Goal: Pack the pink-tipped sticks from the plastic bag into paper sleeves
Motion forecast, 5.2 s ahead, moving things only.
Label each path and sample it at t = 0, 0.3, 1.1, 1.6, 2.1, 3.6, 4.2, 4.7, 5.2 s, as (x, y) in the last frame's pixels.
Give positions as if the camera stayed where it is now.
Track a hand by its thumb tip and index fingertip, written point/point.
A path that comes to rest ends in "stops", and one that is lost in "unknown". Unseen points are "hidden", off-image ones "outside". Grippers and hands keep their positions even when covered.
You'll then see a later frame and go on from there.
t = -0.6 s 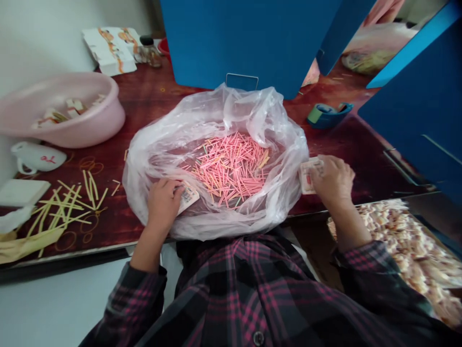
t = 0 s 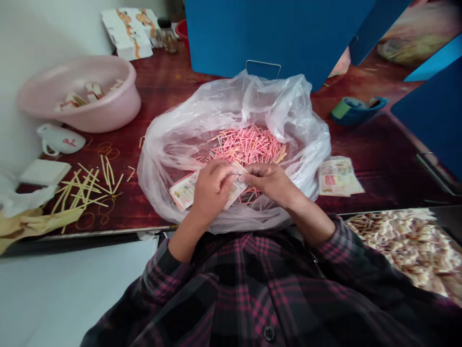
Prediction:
printed paper sleeve: (234, 185) (242, 183) (258, 202) (257, 201) (257, 200) (250, 181) (248, 174) (250, 173) (278, 175)
bunch of pink-tipped sticks: hidden hidden hidden hidden (264, 173) (272, 158) (249, 173) hidden hidden
left hand: (235, 177)/(236, 171) (240, 182)/(237, 168) (259, 198)/(256, 205) (258, 197)/(255, 203) (256, 195)/(256, 198) (250, 175)/(238, 176) (243, 168)/(233, 170) (249, 176)/(242, 174) (254, 180)/(252, 176)
right hand: (234, 178)/(239, 183) (243, 176)/(246, 176) (267, 181)/(266, 178) (266, 180)/(263, 179) (264, 171)/(263, 173) (268, 158)/(261, 155) (249, 165)/(246, 159) (244, 169)/(245, 169) (289, 170)/(280, 167)

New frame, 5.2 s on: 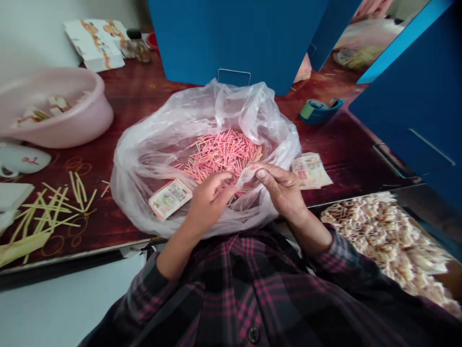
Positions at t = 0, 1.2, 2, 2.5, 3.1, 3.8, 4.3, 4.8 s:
printed paper sleeve: (249, 176) (303, 170) (306, 172) stops
printed paper sleeve: (170, 199) (177, 194) (218, 191) (221, 198) (224, 201) (226, 210) (228, 208) (234, 194)
left hand: (229, 184)/(228, 180) (172, 188)/(172, 189) (218, 191)/(215, 180) (217, 192)/(219, 198) (220, 196)/(221, 200) (222, 204)/(225, 208) (222, 204)/(224, 209) (231, 186)/(233, 193)
right hand: (258, 171)/(251, 169) (302, 156)/(300, 146) (219, 186)/(224, 186) (230, 167)/(241, 180) (229, 169)/(230, 171) (231, 180)/(231, 177) (235, 177)/(233, 174) (233, 177)/(238, 181)

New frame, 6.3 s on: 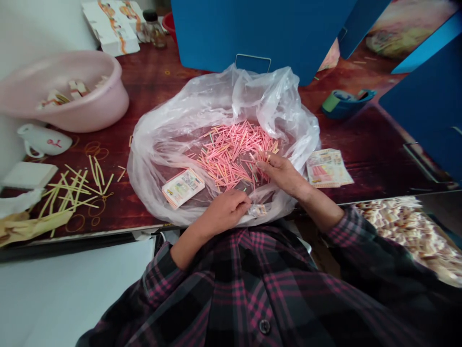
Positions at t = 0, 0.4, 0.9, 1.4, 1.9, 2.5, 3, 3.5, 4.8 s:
printed paper sleeve: (253, 210) (244, 182) (239, 181) (243, 179) (240, 178) (239, 168) (313, 162) (320, 169) (320, 169)
printed paper sleeve: (183, 187) (183, 187) (183, 187) (183, 187) (183, 187) (183, 187) (183, 187) (188, 186) (210, 188)
bunch of pink-tipped sticks: (260, 161) (268, 148) (277, 142) (278, 141) (252, 160) hidden hidden hidden hidden
left hand: (249, 204)/(248, 211) (242, 178)/(236, 183) (239, 172)/(230, 173) (242, 171)/(231, 175) (241, 166)/(232, 171) (237, 168)/(228, 162) (195, 176)/(195, 173) (180, 177)/(181, 179) (206, 182)/(208, 187)
right hand: (256, 161)/(257, 169) (254, 151)/(253, 157) (274, 135)/(259, 135) (265, 140)/(254, 136) (248, 154)/(237, 139) (237, 165)/(236, 169) (307, 154)/(300, 152) (315, 155)/(318, 143) (223, 162)/(234, 169)

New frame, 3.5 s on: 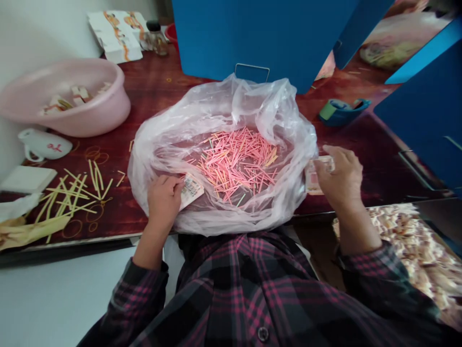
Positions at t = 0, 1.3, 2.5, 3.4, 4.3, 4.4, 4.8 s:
printed paper sleeve: (188, 191) (208, 195) (207, 198) (228, 189) (220, 183) (222, 183) (227, 184)
bunch of pink-tipped sticks: hidden hidden (225, 176) (230, 163) (256, 142) (258, 141) (249, 149)
left hand: (179, 183)/(181, 184) (205, 188)/(208, 193) (204, 192)/(207, 195) (224, 181)/(224, 186) (220, 177)/(211, 176) (222, 177)/(213, 177) (227, 174)/(217, 176)
right hand: (313, 162)/(316, 151) (222, 168)/(233, 175) (223, 174)/(225, 176) (229, 164)/(238, 172) (253, 140)/(243, 147) (257, 133)/(243, 138) (241, 148)/(228, 146)

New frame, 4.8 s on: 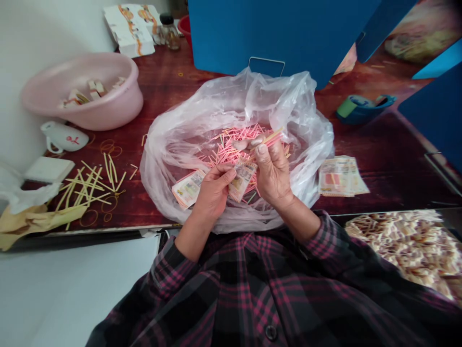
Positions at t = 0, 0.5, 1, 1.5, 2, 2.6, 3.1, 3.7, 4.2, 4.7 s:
printed paper sleeve: (240, 180) (241, 180) (224, 174) (225, 178) (233, 177) (235, 182) (236, 179) (239, 176) (292, 167) (336, 176)
printed paper sleeve: (188, 189) (188, 189) (188, 189) (188, 189) (188, 189) (188, 189) (188, 189) (188, 189) (188, 189) (201, 185)
bunch of pink-tipped sticks: (266, 145) (247, 169) hidden hidden hidden hidden hidden hidden hidden hidden
bunch of pink-tipped sticks: hidden hidden hidden (246, 172) (259, 143) (240, 170) hidden hidden hidden hidden
left hand: (240, 170)/(229, 172) (242, 170)/(230, 172) (222, 163)/(212, 166) (224, 167)/(215, 171) (233, 169)/(223, 170) (238, 167)/(228, 171) (241, 171)/(231, 161) (241, 172)/(233, 165) (240, 177)/(236, 167) (199, 181)/(198, 178)
right hand: (257, 144)/(242, 142) (247, 152)/(239, 151) (248, 175)/(255, 172) (245, 177)/(247, 178) (250, 145)/(251, 152) (241, 154)/(226, 154) (241, 161)/(242, 161) (265, 144)/(258, 153) (280, 164)/(273, 165) (330, 170)/(330, 165)

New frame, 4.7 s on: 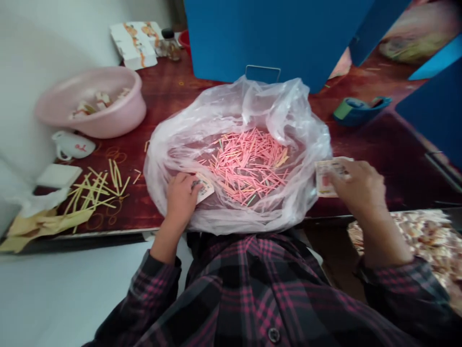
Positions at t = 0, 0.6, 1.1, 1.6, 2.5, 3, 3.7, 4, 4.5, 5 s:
printed paper sleeve: (332, 177) (317, 174) stops
printed paper sleeve: (201, 188) (214, 183) (231, 180) (232, 188) (228, 195) (229, 195) (226, 186) (225, 184) (240, 197) (236, 181)
bunch of pink-tipped sticks: hidden hidden hidden hidden hidden (231, 161) (246, 149) (254, 145) (262, 141) (249, 161)
left hand: (199, 184)/(198, 182) (211, 178)/(209, 181) (234, 187)/(228, 173) (233, 187)/(231, 183) (224, 190)/(228, 194) (224, 192)/(227, 195) (221, 184)/(223, 186) (224, 179)/(221, 183) (238, 187)/(235, 192) (234, 176)/(231, 182)
right hand: (327, 171)/(328, 166) (218, 179)/(227, 188) (234, 179)/(233, 177) (232, 182)/(238, 185) (235, 167)/(221, 171) (235, 164)/(230, 169) (241, 152)/(248, 157) (245, 149)/(242, 151) (253, 135)/(248, 147) (236, 165)/(239, 172)

